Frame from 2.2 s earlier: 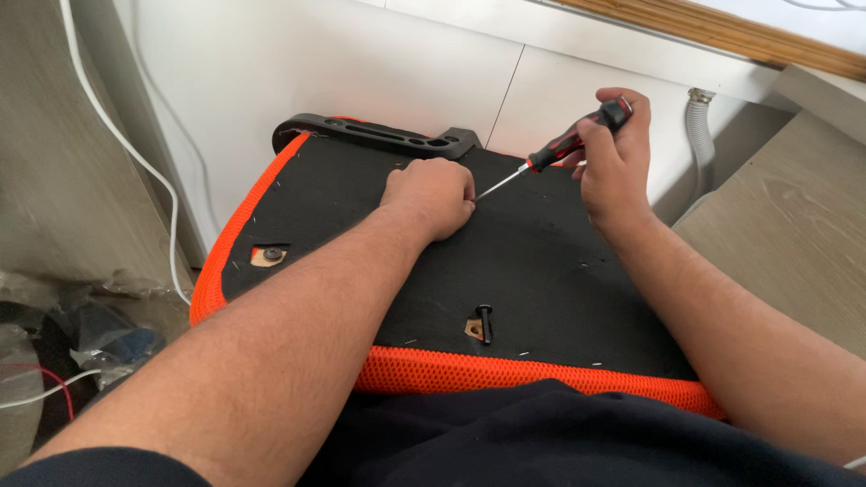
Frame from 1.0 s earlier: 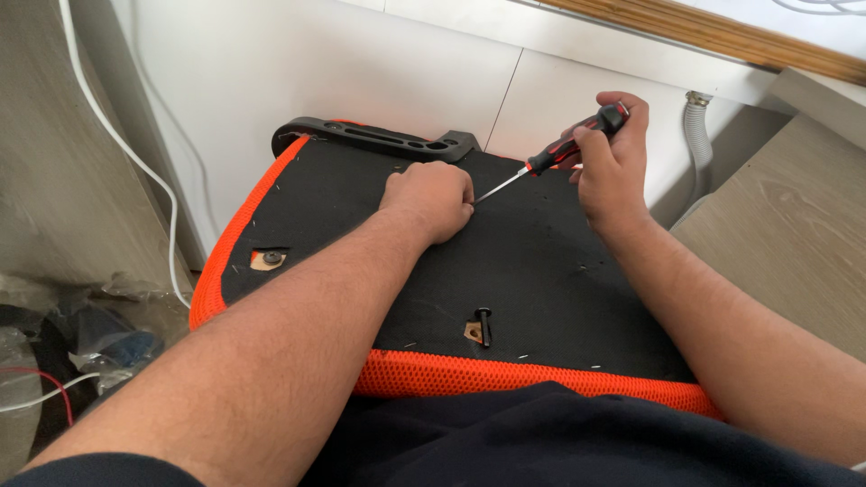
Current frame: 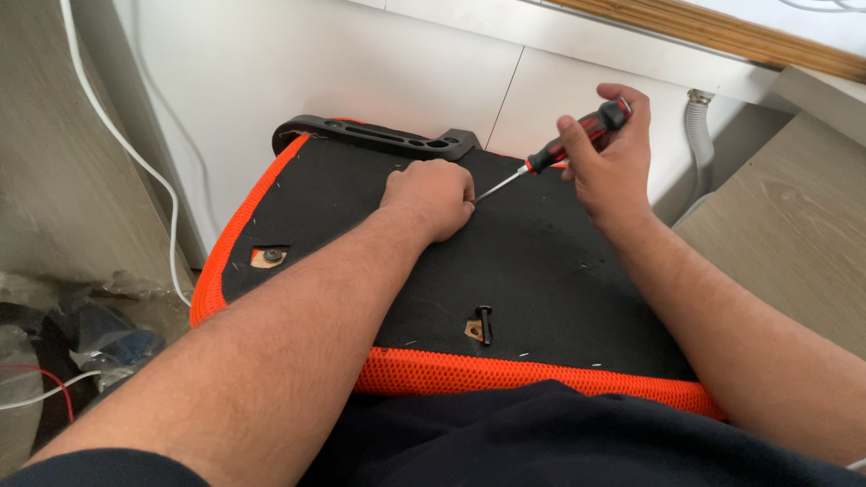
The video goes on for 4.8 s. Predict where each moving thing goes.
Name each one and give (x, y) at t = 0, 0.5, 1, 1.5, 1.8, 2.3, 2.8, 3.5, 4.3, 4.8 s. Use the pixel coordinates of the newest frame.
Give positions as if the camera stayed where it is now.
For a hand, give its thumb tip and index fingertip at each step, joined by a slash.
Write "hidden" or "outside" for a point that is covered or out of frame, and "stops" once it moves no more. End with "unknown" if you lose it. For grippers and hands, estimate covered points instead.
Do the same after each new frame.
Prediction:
right hand: (568, 126)/(603, 95) (570, 121)/(600, 99) (574, 116)/(600, 95) (578, 120)/(600, 91) (566, 121)/(599, 99) (580, 122)/(601, 104) (595, 129)/(604, 98) (584, 134)/(604, 94) (596, 138)/(604, 96) (569, 118)/(597, 84)

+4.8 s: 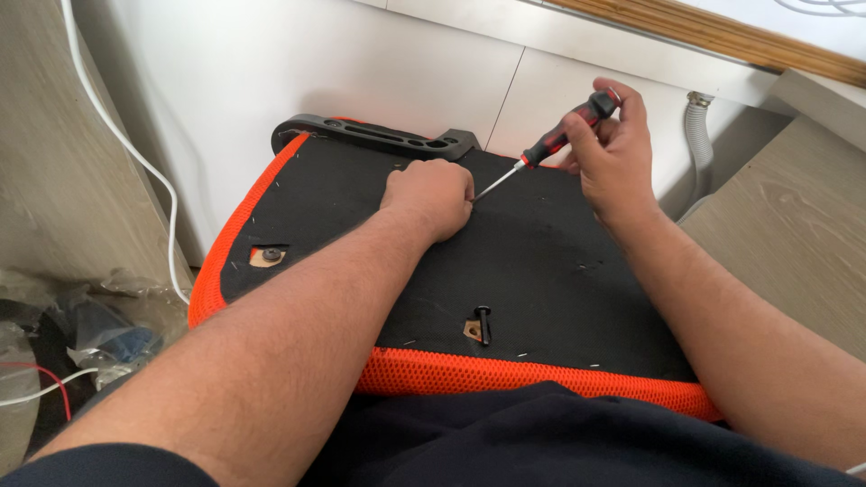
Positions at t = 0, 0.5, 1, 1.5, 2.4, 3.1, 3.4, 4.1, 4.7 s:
red and black screwdriver: (548, 145) (553, 154) (547, 146) (523, 124) (518, 119) (527, 129) (521, 125) (536, 132) (551, 153)
right hand: (570, 117)/(598, 84) (572, 121)/(597, 96) (570, 118)/(594, 83) (540, 74)/(546, 55) (508, 131)/(507, 109) (492, 155)/(492, 144) (496, 151)/(496, 146) (505, 144)/(520, 144) (511, 148)/(528, 155)

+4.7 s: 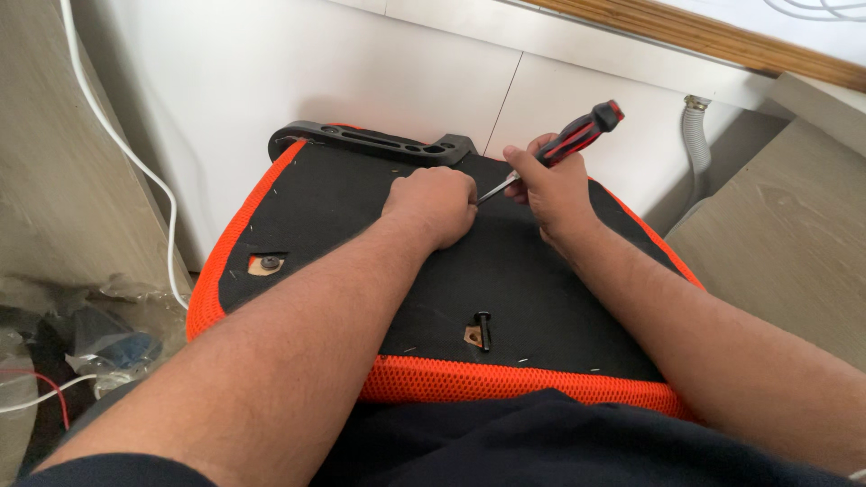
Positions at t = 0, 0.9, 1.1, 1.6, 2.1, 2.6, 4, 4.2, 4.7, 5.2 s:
red and black screwdriver: (548, 154) (543, 147) (545, 150) (516, 153) (500, 154) (487, 148) (470, 128) (470, 126) (477, 131) (479, 120)
left hand: (466, 209)/(466, 209) (466, 215)/(467, 207) (465, 214)/(463, 211) (424, 143)/(426, 153) (403, 226)/(415, 218) (395, 231)/(393, 224) (405, 233)/(386, 227) (401, 230)/(384, 225) (405, 224)/(394, 221) (410, 223)/(397, 218)
right hand: (508, 150)/(525, 157) (521, 153)/(533, 141) (519, 151)/(536, 144) (498, 152)/(506, 140) (476, 160)/(481, 144) (464, 149)/(467, 139) (496, 101)/(525, 56) (480, 106)/(521, 53) (492, 109)/(526, 68) (483, 97)/(529, 46)

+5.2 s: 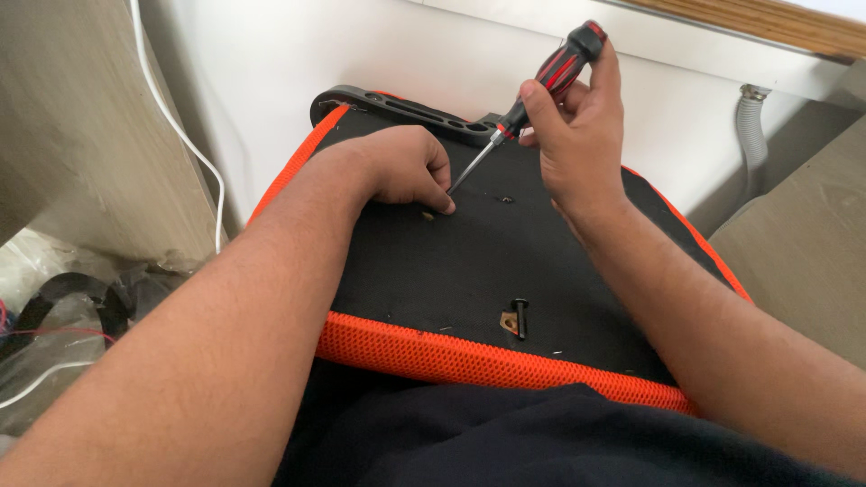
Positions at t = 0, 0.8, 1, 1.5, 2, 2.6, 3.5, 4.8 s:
red and black screwdriver: (524, 110) (533, 115) (536, 126) (528, 105) (521, 102) (531, 113) stops
left hand: (445, 213)/(433, 207) (446, 212)/(434, 206) (445, 212)/(434, 204) (446, 210)/(433, 206) (448, 213)/(429, 208) (445, 208)/(440, 207) (452, 206)/(454, 200) (453, 211)/(436, 200)
right hand: (529, 86)/(583, 33) (550, 67)/(568, 53) (552, 88)/(609, 62) (533, 94)/(615, 30) (533, 90)/(603, 23) (532, 91)/(610, 36) (544, 75)/(592, 55) (530, 78)/(542, 86)

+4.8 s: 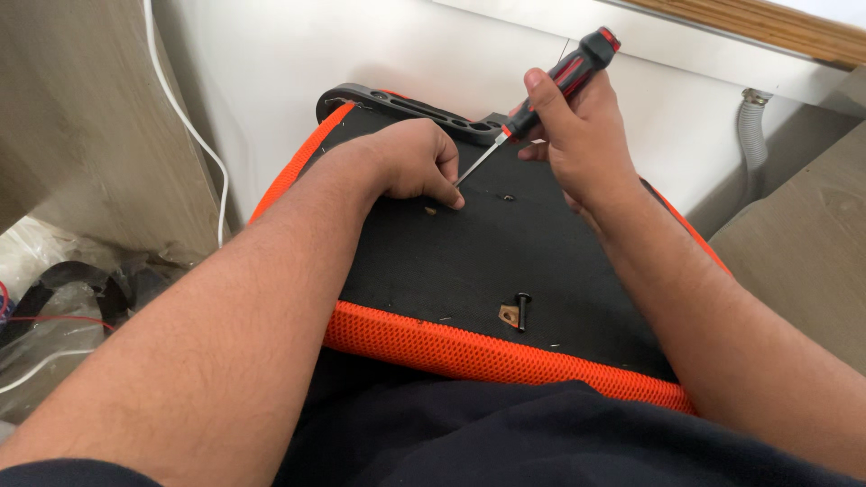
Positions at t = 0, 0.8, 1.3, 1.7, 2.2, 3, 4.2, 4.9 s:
red and black screwdriver: (534, 108) (544, 129) (541, 123) (530, 108) (535, 114) (549, 126) (595, 143) (597, 149)
left hand: (456, 209)/(440, 198) (457, 213)/(440, 202) (455, 214)/(439, 203) (457, 213)/(436, 198) (457, 216)/(434, 203) (464, 210)/(440, 199) (508, 212)/(509, 203) (511, 213)/(505, 201)
right hand: (537, 77)/(548, 86) (560, 88)/(575, 87) (556, 77)/(574, 88) (544, 62)/(548, 70) (550, 77)/(577, 69) (568, 99)/(594, 77) (609, 113)/(647, 75) (620, 113)/(629, 122)

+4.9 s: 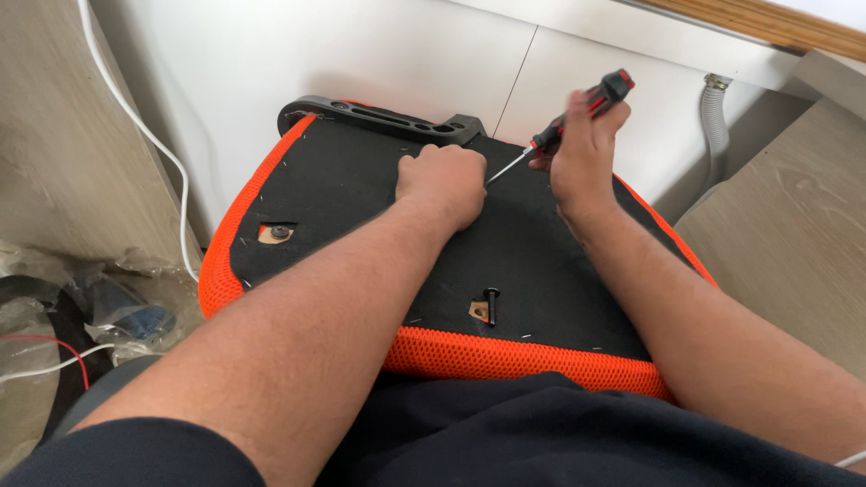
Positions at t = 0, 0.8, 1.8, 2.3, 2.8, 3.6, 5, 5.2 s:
right hand: (577, 94)/(586, 102) (571, 101)/(614, 76) (571, 112)/(620, 66) (567, 120)/(619, 76) (556, 113)/(634, 78) (569, 111)/(607, 99) (560, 115)/(613, 90) (553, 110)/(619, 78)

